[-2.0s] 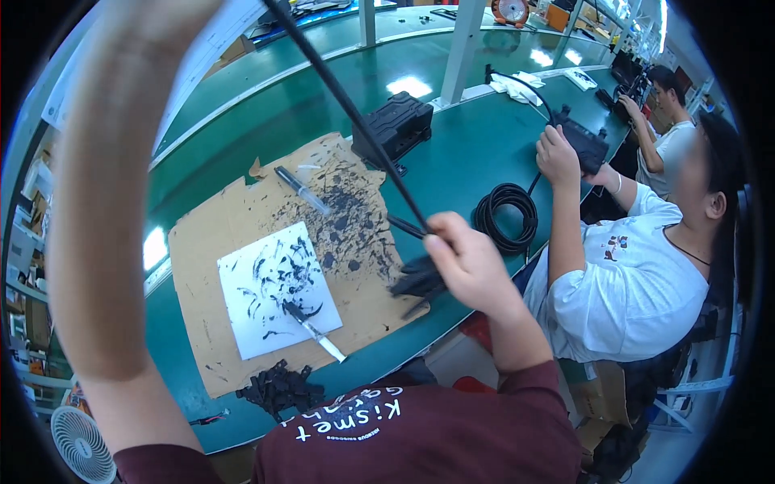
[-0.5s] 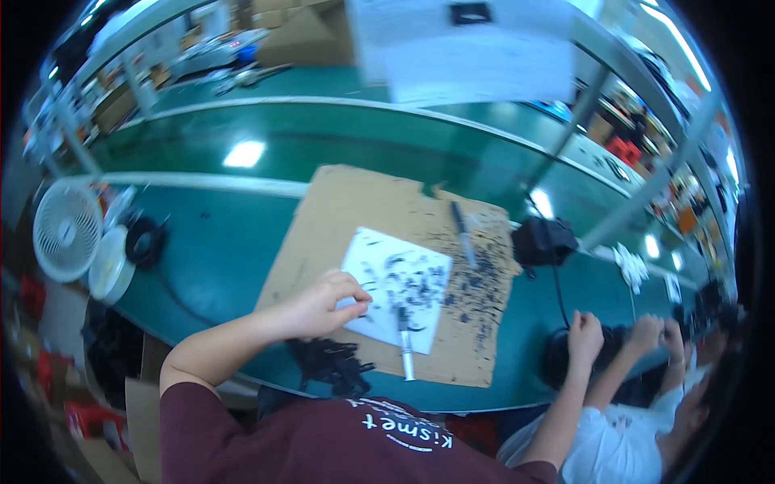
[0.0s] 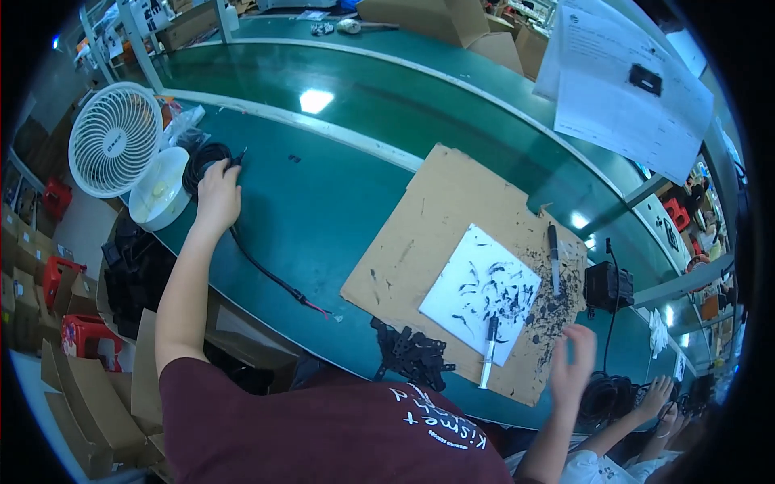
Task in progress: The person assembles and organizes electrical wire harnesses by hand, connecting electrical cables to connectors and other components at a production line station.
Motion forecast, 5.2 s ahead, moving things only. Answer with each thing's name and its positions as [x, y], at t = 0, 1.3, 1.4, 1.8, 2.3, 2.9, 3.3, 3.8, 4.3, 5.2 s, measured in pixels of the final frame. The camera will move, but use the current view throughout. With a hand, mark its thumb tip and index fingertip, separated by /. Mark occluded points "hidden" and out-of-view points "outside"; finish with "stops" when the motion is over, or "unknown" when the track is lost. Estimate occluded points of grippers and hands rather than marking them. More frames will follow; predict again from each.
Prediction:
coiled black cable: [208, 169] [243, 225] [276, 230] [309, 233] [343, 246] [397, 268] [376, 252] [388, 253] [416, 250] [396, 254]
small black plastic clip: hidden hidden hidden hidden hidden [440, 327] [453, 343] [449, 342] [459, 326] [466, 317]
left hand: [232, 185]/[224, 166] [346, 359]/[355, 329] [369, 372]/[377, 354] [387, 367]/[390, 359] [382, 310]/[386, 297] [418, 334]/[419, 323] [431, 352]/[434, 341] [438, 340]/[440, 329] [443, 318]/[450, 305] [446, 340]/[461, 333]
right hand: [559, 343]/[568, 332] [353, 366]/[356, 357] [385, 376]/[386, 366] [447, 364]/[445, 348] [418, 343]/[425, 337] [447, 342]/[443, 324] [468, 343]/[463, 329] [450, 354]/[444, 348] [463, 341]/[457, 336] [475, 341]/[468, 321]

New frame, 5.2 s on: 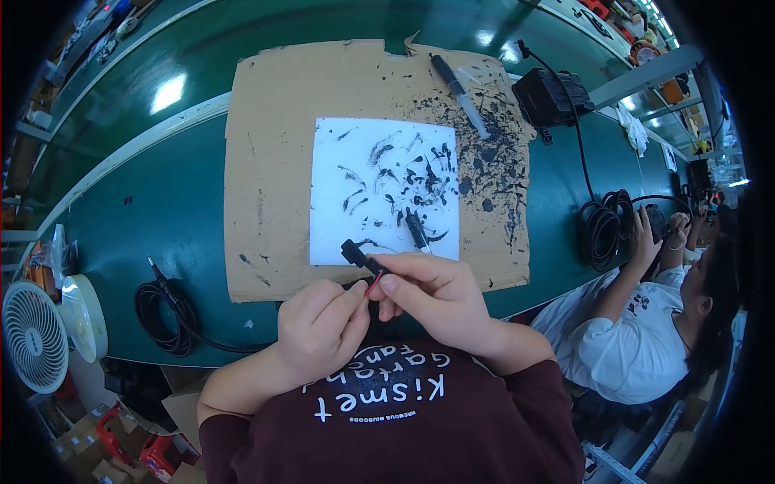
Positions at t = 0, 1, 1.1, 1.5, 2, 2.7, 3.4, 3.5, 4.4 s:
small black plastic clip: [361, 258] [336, 285] [333, 295] [330, 314] [331, 320] [328, 327] [325, 316] [327, 310] [315, 248]
syringe of black glue: [417, 231] [417, 231] [417, 231] [417, 231] [417, 231] [417, 231] [417, 231] [417, 231] [423, 254]
left hand: [355, 298]/[363, 284] [342, 335]/[334, 301] [336, 335]/[329, 307] [336, 336]/[328, 294] [336, 343]/[341, 297] [340, 336]/[340, 318] [348, 335]/[338, 306] [348, 336]/[335, 293] [329, 266]/[334, 262]
right hand: [390, 281]/[367, 260] [376, 297]/[369, 288] [374, 299]/[370, 289] [370, 312]/[364, 309] [372, 319]/[363, 319] [368, 329]/[368, 325] [365, 318]/[361, 309] [368, 321]/[360, 316] [447, 309]/[422, 270]

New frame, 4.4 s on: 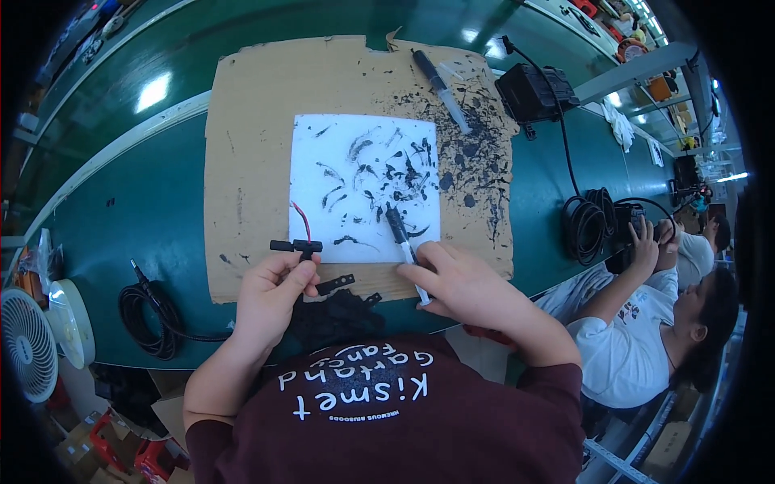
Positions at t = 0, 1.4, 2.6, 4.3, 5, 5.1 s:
coiled black cable: [151, 319] [145, 321] [145, 322] [663, 321] [531, 246] [533, 244]
small black plastic clip: [295, 247] [307, 280] [320, 281] hidden hidden hidden
syringe of black glue: [406, 252] [391, 339] [399, 346] [403, 274] stops
left hand: [310, 265]/[315, 261] [317, 298]/[314, 281] [311, 308]/[301, 291] unknown
right hand: [431, 307]/[404, 268] [464, 413]/[410, 368] [488, 417]/[424, 371] [564, 251]/[600, 229] [546, 252]/[560, 244] [547, 251]/[561, 243]

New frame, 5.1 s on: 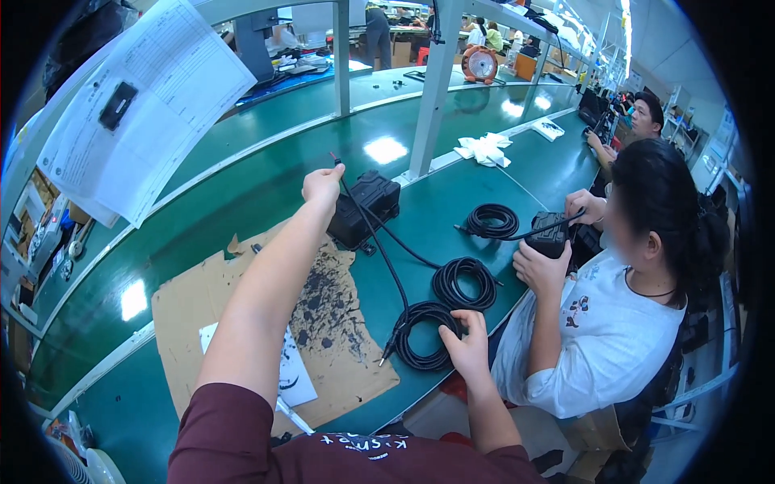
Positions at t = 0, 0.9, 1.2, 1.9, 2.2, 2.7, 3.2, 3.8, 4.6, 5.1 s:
pair of coiled black cables: hidden hidden hidden outside outside hidden hidden [87, 415] [97, 396] [96, 402]
left hand: [344, 166]/[340, 174] [150, 404]/[151, 407] outside outside outside unknown
right hand: [446, 332]/[456, 316] [410, 355]/[421, 327] [293, 390]/[269, 363] [228, 426]/[192, 407] [231, 425]/[191, 407] [208, 475]/[170, 462] outside [214, 447]/[211, 436] [173, 340]/[163, 331] [192, 356]/[170, 347]

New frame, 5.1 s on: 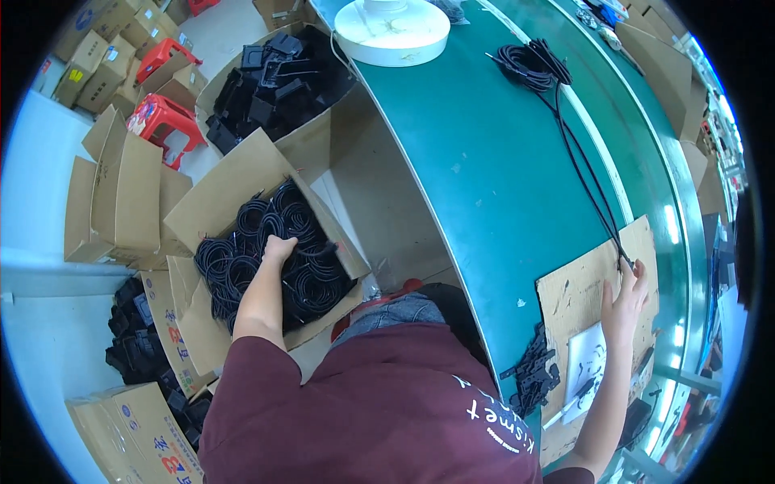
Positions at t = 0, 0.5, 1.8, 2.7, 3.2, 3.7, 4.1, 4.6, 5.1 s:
pair of coiled black cables: [276, 242] [259, 235] [585, 88] [591, 26] [577, 95] stops
coiled black cable: hidden hidden hidden hidden hidden [253, 266] [256, 269] [134, 209] [135, 197]
left hand: [296, 238]/[275, 237] [229, 234]/[234, 224] unknown
right hand: [614, 284]/[629, 261] [551, 279]/[564, 243] [487, 412]/[424, 376] [659, 184]/[652, 207] [602, 218]/[612, 204] [601, 234]/[610, 219] [602, 238]/[611, 223] [460, 230]/[468, 168] [365, 287]/[379, 291]

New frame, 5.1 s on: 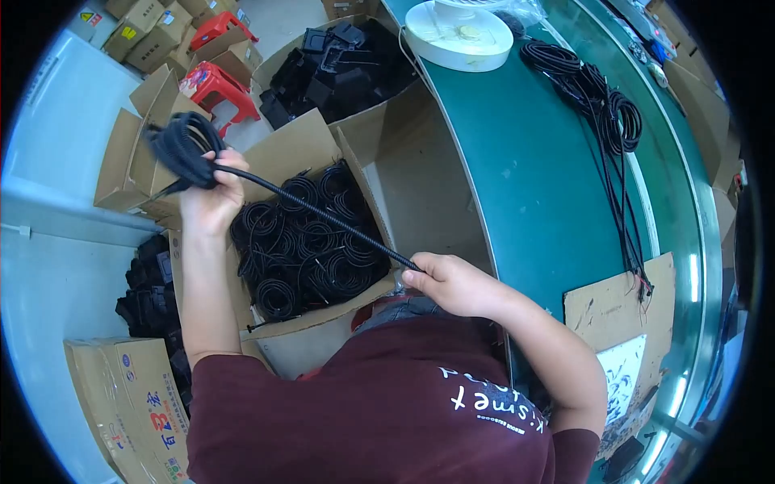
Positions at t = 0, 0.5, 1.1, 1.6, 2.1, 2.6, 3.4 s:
coiled black cable: [188, 150] [352, 224] [349, 226] [356, 209] [374, 265] [370, 259] [478, 186]
coiled black cable: hidden [260, 233] [256, 222] [398, 227] [388, 225] [367, 247] [471, 160]
left hand: [209, 157]/[226, 148] [265, 255]/[251, 256] [224, 205]/[239, 210] [365, 217]/[380, 223] [345, 265]/[368, 264] [351, 246]/[361, 242] [394, 231]/[448, 265]
right hand: [400, 272]/[412, 280] [419, 252]/[418, 264] [425, 267]/[422, 278] [363, 264]/[374, 256] [419, 229]/[419, 241] [363, 263]/[367, 270] unknown

